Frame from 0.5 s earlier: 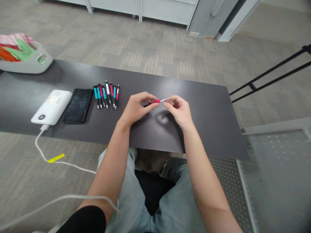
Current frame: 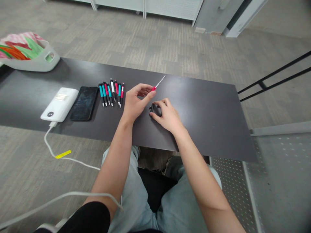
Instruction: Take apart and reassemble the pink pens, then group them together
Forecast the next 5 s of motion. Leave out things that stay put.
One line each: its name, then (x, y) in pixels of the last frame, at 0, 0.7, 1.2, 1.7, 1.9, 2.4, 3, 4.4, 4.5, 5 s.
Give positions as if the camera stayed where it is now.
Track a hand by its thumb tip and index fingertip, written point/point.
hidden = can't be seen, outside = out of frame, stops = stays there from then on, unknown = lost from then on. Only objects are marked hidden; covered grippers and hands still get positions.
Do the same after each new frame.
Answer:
pink pen: (153, 90) (159, 99) (160, 100) (160, 102) (162, 102) (162, 102) (164, 102) (166, 101) stops
black pen grip: (152, 108) (183, 95) (183, 96) (178, 99) (171, 101) (170, 101) (171, 101) stops
left hand: (158, 90)/(153, 90) (161, 101)/(161, 100) (163, 102)/(162, 102) (165, 103)/(163, 103) (165, 104)/(164, 104) (165, 105)/(164, 104) (164, 103)/(164, 104) (167, 102)/(164, 104) (168, 103)/(163, 103) (166, 100)/(164, 101)
right hand: (152, 113)/(151, 105) (186, 94)/(189, 94) (185, 97)/(188, 95) (180, 99)/(182, 98) (174, 101)/(176, 100) (171, 100)/(174, 103) (171, 101)/(175, 100) (170, 97)/(176, 105) (168, 98)/(176, 105) (171, 96)/(177, 105)

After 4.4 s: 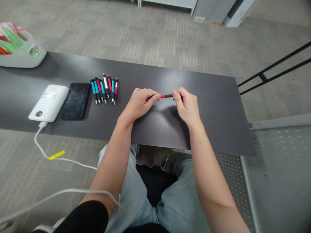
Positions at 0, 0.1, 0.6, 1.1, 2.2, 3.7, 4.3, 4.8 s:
pink pen: (162, 96) (162, 97) (162, 95) (162, 98) (142, 88) (167, 102) stops
left hand: (164, 97)/(160, 99) (165, 98)/(160, 99) (163, 95)/(161, 96) (161, 97)/(163, 100) (142, 91)/(144, 90) (171, 103)/(165, 103) stops
right hand: (166, 91)/(174, 100) (165, 93)/(173, 100) (167, 91)/(174, 100) (169, 90)/(175, 100) (155, 103)/(155, 103) (174, 97)/(182, 108) (176, 97)/(182, 106) (177, 97)/(180, 108)

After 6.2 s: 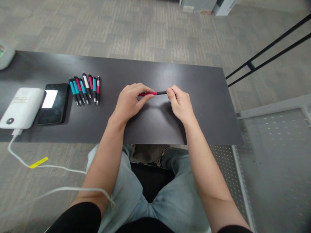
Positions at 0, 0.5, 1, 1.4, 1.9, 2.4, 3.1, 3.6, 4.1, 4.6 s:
pink pen: (155, 93) (154, 93) (153, 92) (155, 93) (155, 95) (217, 84) stops
pink pen: (98, 89) (98, 89) (98, 89) (98, 89) (98, 89) (98, 89) (98, 89) (98, 89) (109, 87) (108, 92)
left hand: (154, 95)/(153, 95) (154, 94)/(153, 95) (153, 93)/(153, 94) (154, 93)/(155, 94) (156, 97)/(155, 93) (153, 94)/(152, 91) (154, 96)/(154, 96) (158, 100)/(159, 97) unknown
right hand: (163, 88)/(170, 99) (161, 87)/(170, 100) (161, 86)/(169, 99) (164, 85)/(171, 99) (160, 92)/(167, 95) (216, 88)/(226, 91) (219, 89)/(225, 88) (171, 59)/(177, 54) (107, 80)/(106, 76) (107, 83)/(104, 81)

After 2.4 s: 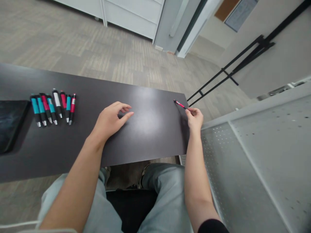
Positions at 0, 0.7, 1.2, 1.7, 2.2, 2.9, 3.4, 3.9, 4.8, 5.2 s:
pink pen: (72, 109) (72, 109) (72, 109) (82, 104) (81, 109) (147, 99) (133, 116) (135, 111) (138, 110) (147, 106)
left hand: (134, 113)/(133, 110) (135, 115)/(134, 114) (138, 117)/(139, 115) unknown
right hand: (182, 108)/(189, 111) (184, 108)/(187, 108) (148, 87)/(153, 84) (83, 97)/(81, 93) (83, 100)/(79, 98) (157, 98)/(167, 103) (133, 115)/(134, 126) (132, 113)/(134, 117) (137, 111)/(137, 114) (144, 106)/(144, 108)

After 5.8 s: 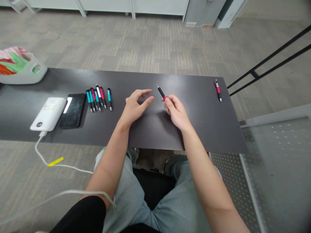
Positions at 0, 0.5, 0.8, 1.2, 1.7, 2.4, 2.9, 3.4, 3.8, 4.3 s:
pink pen: (164, 98) (158, 101) (158, 100) (159, 101) (160, 103) (161, 105) (165, 100) (166, 100) (167, 100) (163, 103)
black pen grip: hidden hidden hidden hidden hidden (152, 97) (142, 92) (152, 104) (150, 102) (150, 102)
left hand: (155, 99)/(153, 93) (158, 87)/(158, 93) (159, 86)/(156, 92) (162, 89)/(155, 94) (160, 89)/(154, 95) (157, 86)/(150, 94) (146, 83)/(141, 87) (155, 106)/(153, 99) (153, 108)/(152, 100) (159, 102)/(154, 88)

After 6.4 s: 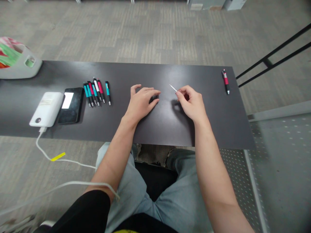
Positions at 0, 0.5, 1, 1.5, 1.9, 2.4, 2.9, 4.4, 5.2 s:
pink pen: (181, 94) (179, 95) (178, 95) (178, 97) (177, 101) (185, 94) (181, 96) (175, 99) (175, 99)
white pen refill: (173, 88) (171, 89) (169, 90) (169, 91) (165, 96) (158, 85) (162, 98) (159, 98) (159, 97)
left hand: (157, 100)/(163, 97) (158, 99)/(162, 95) (157, 98)/(160, 100) (156, 98)/(158, 98) (160, 95)/(161, 93) (150, 86)/(151, 87) (157, 97)/(162, 97) (159, 101)/(162, 93) (153, 103)/(155, 88)
right hand: (174, 92)/(177, 96) (171, 93)/(175, 97) (170, 94)/(174, 97) (170, 95)/(174, 98) (166, 99)/(169, 101) (176, 93)/(179, 91) (172, 94)/(176, 95) (169, 99)/(170, 98) (171, 99)/(170, 99)

